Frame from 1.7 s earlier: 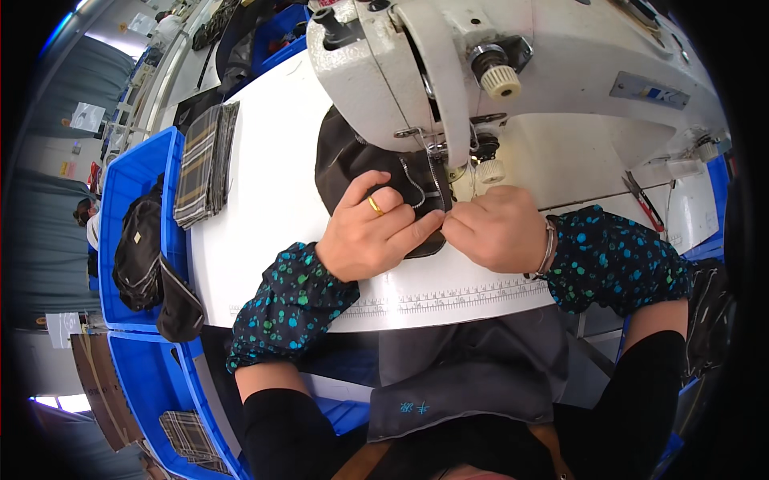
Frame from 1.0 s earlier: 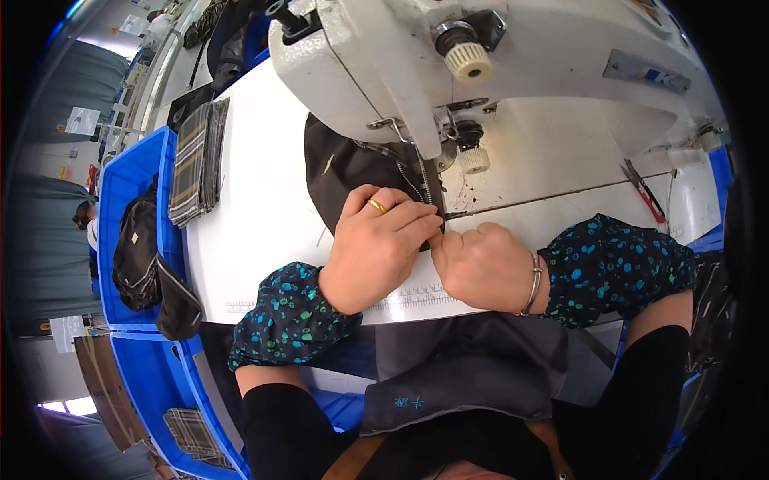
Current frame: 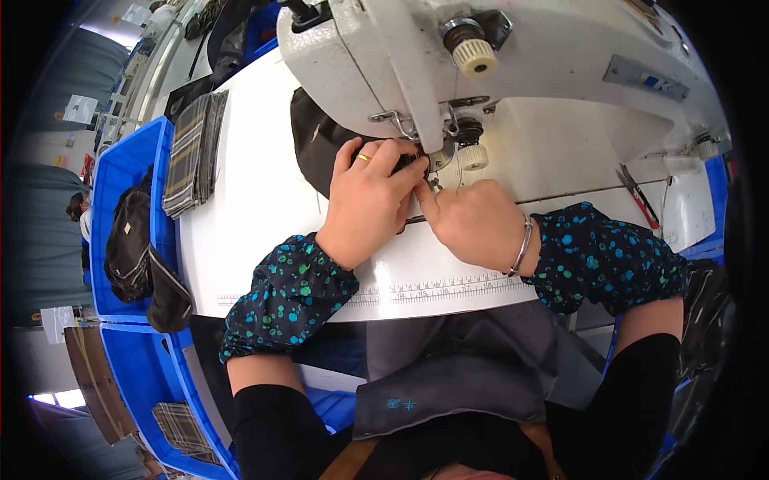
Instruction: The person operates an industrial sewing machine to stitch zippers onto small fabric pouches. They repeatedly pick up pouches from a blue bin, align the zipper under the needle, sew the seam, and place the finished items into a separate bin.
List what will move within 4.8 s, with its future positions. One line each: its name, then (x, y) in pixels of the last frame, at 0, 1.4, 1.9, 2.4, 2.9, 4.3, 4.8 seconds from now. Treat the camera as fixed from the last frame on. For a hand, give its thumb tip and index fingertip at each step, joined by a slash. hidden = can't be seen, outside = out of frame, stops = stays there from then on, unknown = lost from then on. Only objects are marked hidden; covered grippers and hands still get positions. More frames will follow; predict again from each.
dark zippered fabric pouch with plaid lining: (351, 146) (342, 170) (341, 185) (341, 189) (346, 194) (342, 194) (339, 188)
left hand: (403, 188)/(420, 166) (409, 187)/(420, 162) (408, 194)/(415, 164) (396, 212)/(411, 180) (409, 202)/(429, 175) (403, 213)/(424, 182) (409, 197)/(422, 168)
right hand: (440, 215)/(427, 186) (443, 202)/(426, 176) (446, 199)/(429, 169) (436, 239)/(429, 225) (437, 244)/(430, 232) (443, 240)/(444, 226) (442, 219)/(444, 205)

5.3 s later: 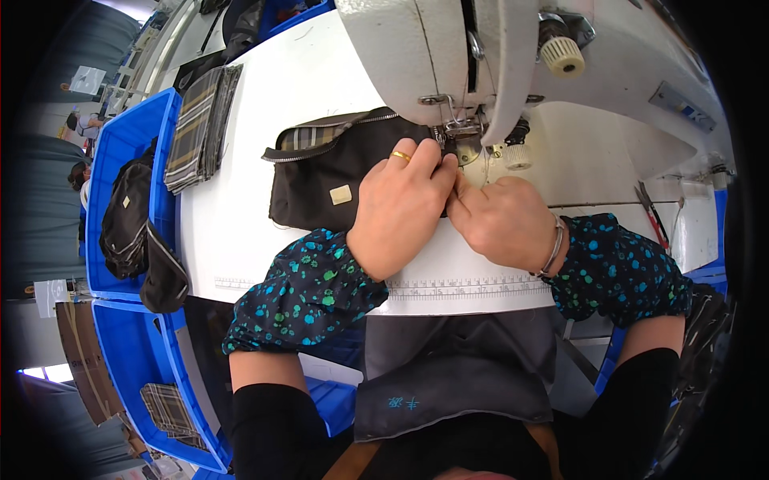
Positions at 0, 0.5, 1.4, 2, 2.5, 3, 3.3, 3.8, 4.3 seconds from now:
dark zippered fabric pouch with plaid lining: (358, 172) (358, 164) (361, 156) (360, 148) (361, 149) (359, 142) (359, 142) (374, 215) (383, 228)
left hand: (436, 188)/(451, 160) (433, 193)/(445, 160) (436, 186)/(450, 172) (426, 178)/(440, 161) (432, 178)/(442, 161) (430, 168)/(437, 149) (427, 165)/(438, 147) (416, 169)/(433, 148) (433, 183)/(433, 156)
right hand: (464, 215)/(466, 202) (467, 203)/(464, 183) (465, 224)/(462, 202) (463, 215)/(453, 180) (461, 220)/(450, 190) (462, 221)/(452, 193) (463, 221)/(453, 194) (450, 222)/(452, 211) (446, 254)/(440, 228)

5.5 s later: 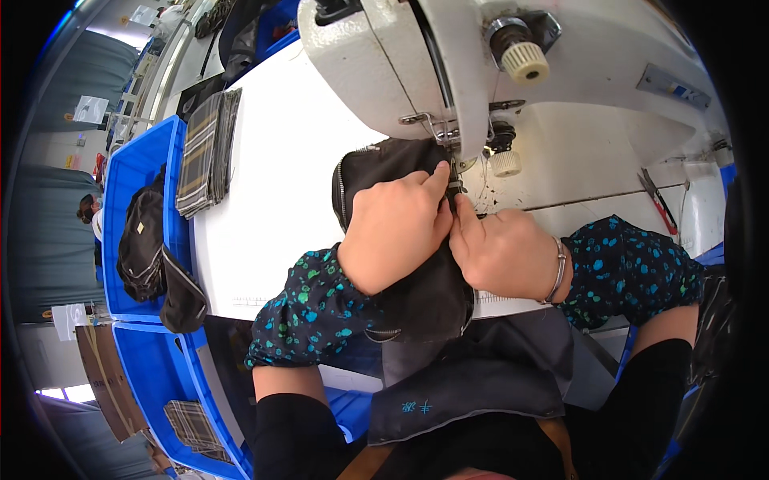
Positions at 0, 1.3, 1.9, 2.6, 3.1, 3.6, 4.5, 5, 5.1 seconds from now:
dark zippered fabric pouch with plaid lining: (404, 238) (404, 232) (398, 232) (389, 234) (396, 231) (397, 233) (399, 231) (395, 202) (393, 201)
left hand: (440, 206)/(439, 170) (437, 248)/(445, 223) (378, 265)/(333, 219) (435, 307)/(412, 269) (427, 306)/(434, 301) (430, 321)/(431, 310) (450, 276)/(452, 240) (448, 291)/(465, 236) (438, 276)/(448, 224)
right hand: (474, 245)/(465, 218) (482, 234)/(462, 193) (481, 288)/(468, 270) (465, 296)/(455, 254) (464, 319)/(458, 303) (472, 319)/(463, 308) (471, 325)/(470, 311) (475, 289)/(468, 271) (475, 289)/(467, 270)

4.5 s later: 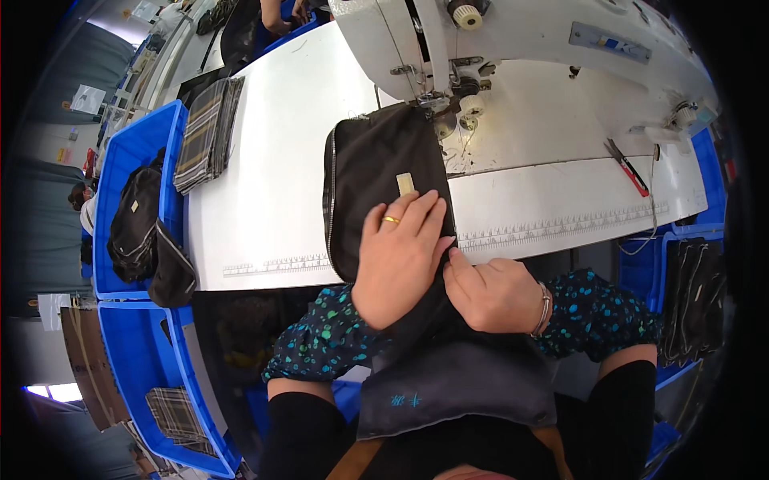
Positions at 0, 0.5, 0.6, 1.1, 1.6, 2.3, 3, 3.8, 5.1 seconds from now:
dark zippered fabric pouch with plaid lining: (388, 192) (385, 166) (383, 164) (381, 162) (383, 160) (383, 163) (377, 124) (373, 115) (452, 249)
left hand: (435, 234)/(436, 198) (434, 250)/(448, 196) (425, 237)/(432, 184) (419, 225)/(428, 185) (427, 212)/(433, 176) (422, 220)/(437, 186) (414, 181)/(429, 150) (414, 177)/(427, 157) (479, 316)/(496, 310)
right hand: (458, 282)/(456, 267) (459, 246)/(452, 227) (459, 245)/(451, 225) (457, 243)/(451, 229) (457, 233)/(455, 219) (460, 243)/(454, 230) (459, 190)/(456, 180) (462, 171)/(453, 163) (460, 239)/(451, 198)

